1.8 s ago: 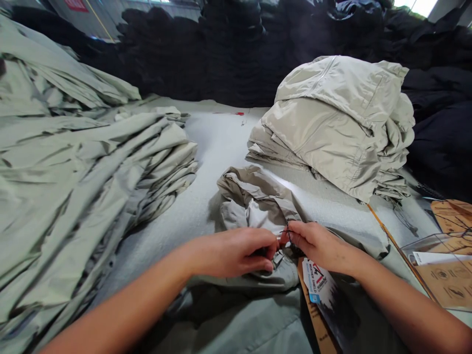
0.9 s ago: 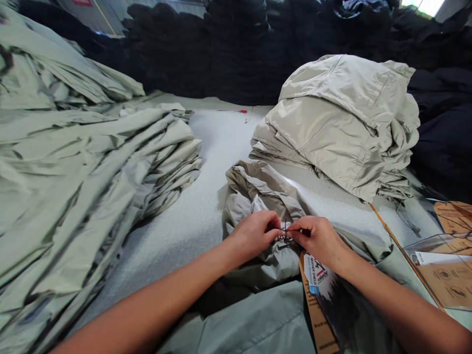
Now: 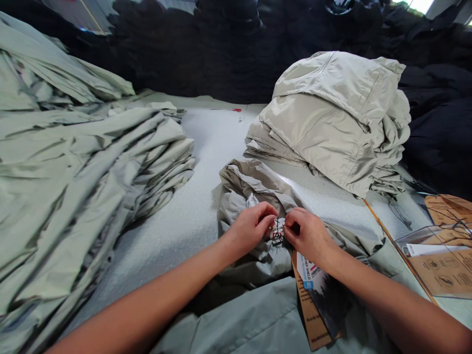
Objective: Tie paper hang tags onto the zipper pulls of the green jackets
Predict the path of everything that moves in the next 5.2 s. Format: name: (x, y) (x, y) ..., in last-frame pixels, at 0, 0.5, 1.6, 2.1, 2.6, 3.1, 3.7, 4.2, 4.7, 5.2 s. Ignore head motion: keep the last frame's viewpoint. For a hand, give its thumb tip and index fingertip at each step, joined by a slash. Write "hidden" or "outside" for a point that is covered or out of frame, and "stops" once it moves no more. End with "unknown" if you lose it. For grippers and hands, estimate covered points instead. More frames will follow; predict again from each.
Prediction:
green hooded jacket: (265, 280) (264, 282) (265, 285) (267, 285) (268, 287) (270, 289) (268, 289) (270, 283) (272, 288) (272, 287)
paper hang tag set with black cord: (319, 297) (317, 294) (316, 285) (315, 284) (309, 272) (300, 265) (301, 258) (302, 258) (301, 257) (302, 275)
left hand: (275, 220)/(278, 222) (274, 224)/(278, 226) (286, 222)/(285, 214) (290, 220)/(283, 222) (290, 225)/(285, 223) (287, 218)/(281, 224) (286, 222)/(275, 227) (284, 220)/(274, 219) (280, 214)/(280, 213) (286, 222)/(290, 223)
right hand: (288, 229)/(290, 233) (278, 229)/(281, 232) (281, 224)/(286, 226) (282, 218)/(280, 214) (289, 209)/(292, 211) (284, 230)/(277, 231) (281, 226)/(284, 227) (285, 221)/(284, 227) (283, 217)/(283, 220) (287, 226)/(286, 227)

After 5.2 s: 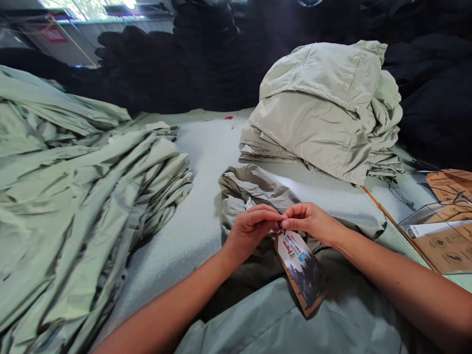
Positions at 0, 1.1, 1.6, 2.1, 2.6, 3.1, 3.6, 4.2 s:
paper hang tag set with black cord: (302, 270) (296, 259) (296, 260) (298, 263) (300, 268) (299, 266) (298, 271) (299, 271)
left hand: (281, 221)/(285, 222) (279, 213)/(277, 213) (278, 215)/(275, 212) (277, 214)/(278, 217) (270, 207)/(269, 210) (283, 215)/(282, 213) stops
right hand: (281, 225)/(282, 225) (280, 215)/(279, 217) (280, 217)/(281, 216) (278, 219)/(279, 218) (275, 226)/(277, 231) (278, 219)/(276, 223) (279, 226)/(278, 238) (278, 224)/(277, 231)

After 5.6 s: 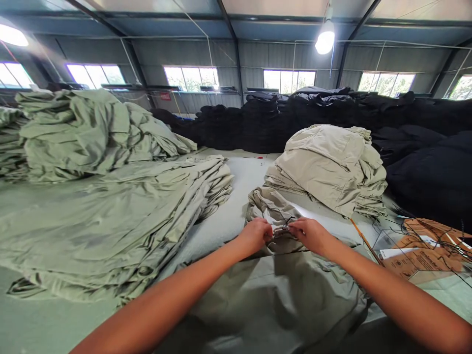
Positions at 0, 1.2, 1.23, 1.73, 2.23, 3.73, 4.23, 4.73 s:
green hooded jacket: (279, 280) (276, 273) (276, 273) (269, 279) (262, 280) (277, 281) (282, 222) (331, 150)

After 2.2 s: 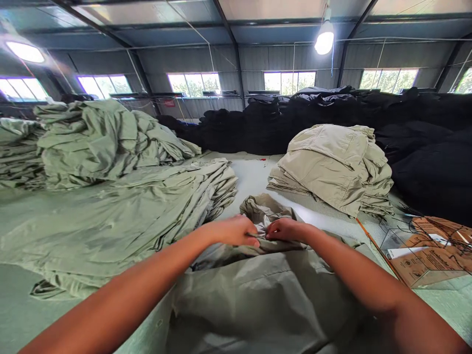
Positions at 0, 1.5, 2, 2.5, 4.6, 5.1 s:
green hooded jacket: (269, 280) (283, 282) (284, 225) (335, 146) stops
green hooded jacket: hidden hidden hidden hidden (287, 308) (331, 337)
right hand: (266, 238)/(271, 240) (329, 258)/(325, 250) (335, 184)/(333, 184) (334, 154)/(341, 142) (352, 333)/(332, 296) unknown

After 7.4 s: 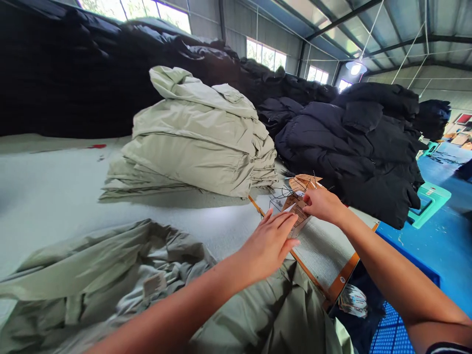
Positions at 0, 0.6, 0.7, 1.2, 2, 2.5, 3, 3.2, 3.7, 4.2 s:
paper hang tag set with black cord: (296, 212) (297, 207) (298, 202) (252, 210) (153, 337) (163, 351) outside outside (190, 351) (200, 350)
left hand: (296, 243)/(300, 220) (298, 221)/(295, 197) (300, 220)/(293, 190) (254, 221)/(255, 192) (107, 323)/(151, 283) (124, 328)/(159, 310) (130, 351)/outside outside outside/(173, 315) outside/(170, 312)
right hand: (306, 208)/(305, 206) (302, 198)/(302, 198) (303, 193)/(303, 192) (246, 198)/(254, 199) (176, 303)/(173, 323) (150, 289)/(155, 285) (113, 339)/(96, 339) outside (159, 269)/(167, 271) (161, 271)/(169, 271)

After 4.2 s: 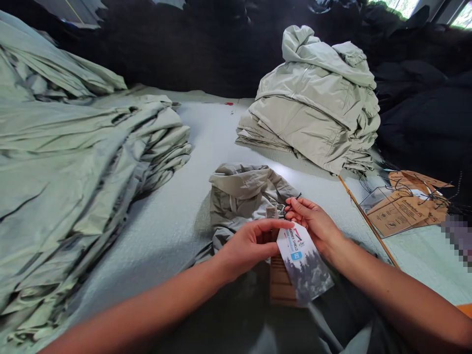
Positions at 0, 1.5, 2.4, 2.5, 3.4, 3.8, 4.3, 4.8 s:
green hooded jacket: (262, 285) (252, 256) stops
paper hang tag set with black cord: (301, 264) (294, 273) (298, 285) (298, 288) (295, 289) (295, 291) (296, 290) (298, 287)
left hand: (291, 249)/(296, 228) (260, 231)/(266, 225) (256, 225)/(273, 230) (255, 226)/(272, 230) (263, 225)/(263, 224) (266, 244)/(266, 218) (255, 243)/(266, 258) unknown
right hand: (289, 199)/(289, 202) (282, 222)/(282, 231) (282, 246)/(287, 257) (283, 246)/(284, 256) (288, 263)/(292, 273) (296, 271)/(297, 284) (290, 260)/(293, 272) (290, 244)/(288, 253)

